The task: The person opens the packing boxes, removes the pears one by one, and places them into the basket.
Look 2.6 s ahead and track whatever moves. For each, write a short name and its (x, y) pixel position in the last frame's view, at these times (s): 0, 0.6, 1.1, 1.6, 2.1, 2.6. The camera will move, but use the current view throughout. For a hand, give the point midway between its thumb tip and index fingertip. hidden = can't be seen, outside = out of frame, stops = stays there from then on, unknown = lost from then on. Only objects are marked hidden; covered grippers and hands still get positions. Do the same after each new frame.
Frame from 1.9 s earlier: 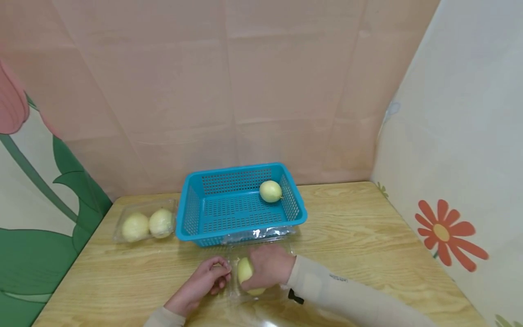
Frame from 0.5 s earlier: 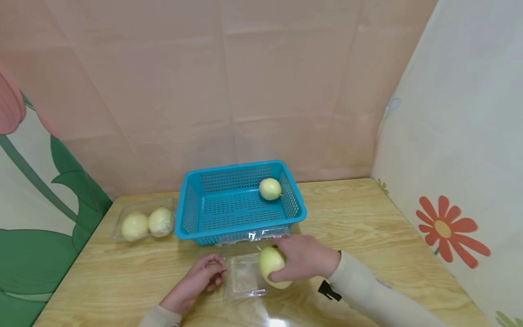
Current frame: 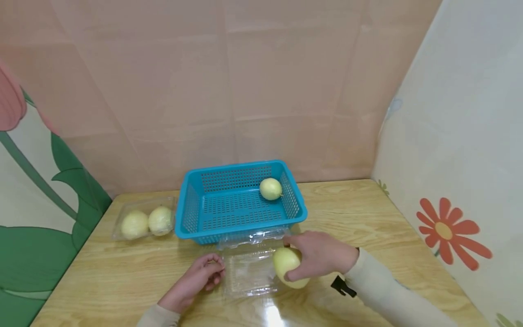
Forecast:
pale yellow pear: (290, 268) (305, 261) (310, 246) (311, 216) (300, 201) (291, 189)
right hand: (294, 265) (310, 261) (315, 245) (320, 218) (310, 200) (300, 189)

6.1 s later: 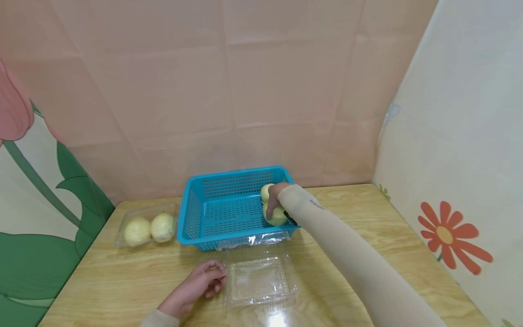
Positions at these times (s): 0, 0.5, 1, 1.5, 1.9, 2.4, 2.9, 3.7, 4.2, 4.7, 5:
clear plastic clamshell box: (258, 269) (258, 269) (258, 269) (258, 269) (258, 269) (258, 269) (258, 269) (266, 271) (287, 271) (313, 263) (323, 259)
left hand: (235, 274) (236, 274) (236, 274) (236, 273) (236, 274) (235, 274) (236, 274) (237, 276) (230, 273) (224, 270) (219, 268)
right hand: (279, 206) (282, 207) (285, 210) (291, 202) (300, 220) (306, 240) (298, 256) (307, 261) (328, 262) (350, 254) (359, 251)

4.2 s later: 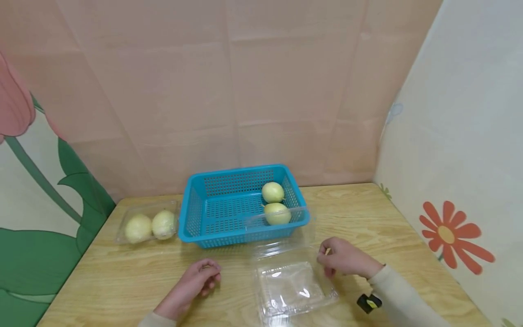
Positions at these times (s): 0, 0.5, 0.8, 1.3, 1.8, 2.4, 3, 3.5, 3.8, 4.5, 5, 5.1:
clear plastic clamshell box: (288, 270) (314, 262) (324, 258) (336, 254) (343, 244) (338, 233) (335, 224) (337, 217) stops
left hand: (231, 271) (225, 268) (220, 265) (212, 262) (204, 259) (198, 256) (186, 245) (155, 240) (146, 241) (134, 239) (127, 239) (126, 239)
right hand: (329, 261) (351, 253) (360, 250) (372, 247) (382, 244) (377, 229) (369, 213) (374, 210) (379, 208) (372, 206) (349, 228) (345, 233)

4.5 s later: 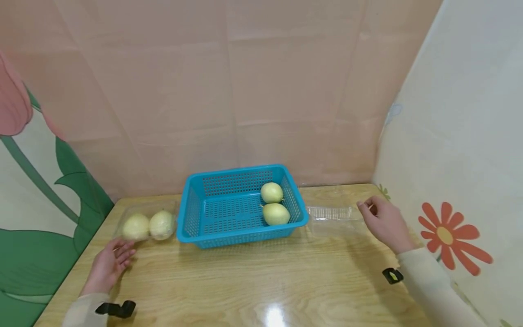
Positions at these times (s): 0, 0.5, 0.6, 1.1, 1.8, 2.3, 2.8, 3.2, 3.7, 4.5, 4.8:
clear plastic clamshell box: (147, 223) (145, 225) (145, 225) (143, 227) (141, 233) (139, 241) (140, 255) (144, 266) (161, 270) (188, 277) (198, 278)
pale yellow pear: (162, 225) (159, 227) (159, 228) (156, 228) (154, 234) (153, 243) (154, 261) (156, 272) (173, 276) (202, 281) (211, 283)
left hand: (132, 239) (125, 239) (124, 239) (118, 238) (114, 245) (110, 252) (113, 264) (114, 270) unknown
right hand: (371, 207) (348, 229) (344, 233) (334, 247) (329, 255) (330, 257) (328, 258) (328, 258) (326, 258) (324, 261) (323, 261)

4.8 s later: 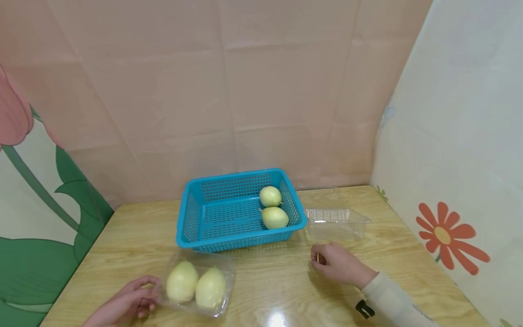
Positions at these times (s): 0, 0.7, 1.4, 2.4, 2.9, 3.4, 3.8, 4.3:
clear plastic clamshell box: (197, 283) (238, 278) (261, 274) (268, 267) (268, 266) (267, 266) (262, 268) (259, 271)
pale yellow pear: (211, 288) (253, 282) (274, 273) (283, 267) (283, 267) (282, 267) (280, 265) (271, 275)
left hand: (169, 292) (212, 294) (238, 291) (245, 291) (245, 292) (243, 293) stops
right hand: (322, 264) (313, 267) (287, 278) (257, 302) (255, 301) (255, 297) (263, 290) (273, 289)

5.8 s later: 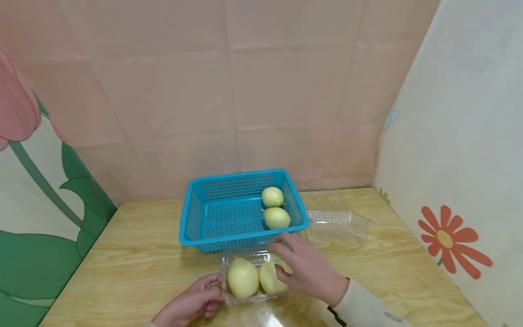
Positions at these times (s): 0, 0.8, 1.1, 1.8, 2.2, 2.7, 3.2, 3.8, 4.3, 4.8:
pale yellow pear: (272, 278) (272, 278) (272, 278) (271, 274) (270, 274) (268, 273) (269, 272) (277, 269) (291, 271) (304, 253)
left hand: (234, 296) (235, 285) (236, 280) (236, 278) (235, 280) (233, 281) (230, 282) (229, 282) stops
right hand: (282, 259) (286, 271) (283, 268) (278, 272) (278, 276) (277, 274) (275, 271) (281, 269) (294, 270) (309, 252)

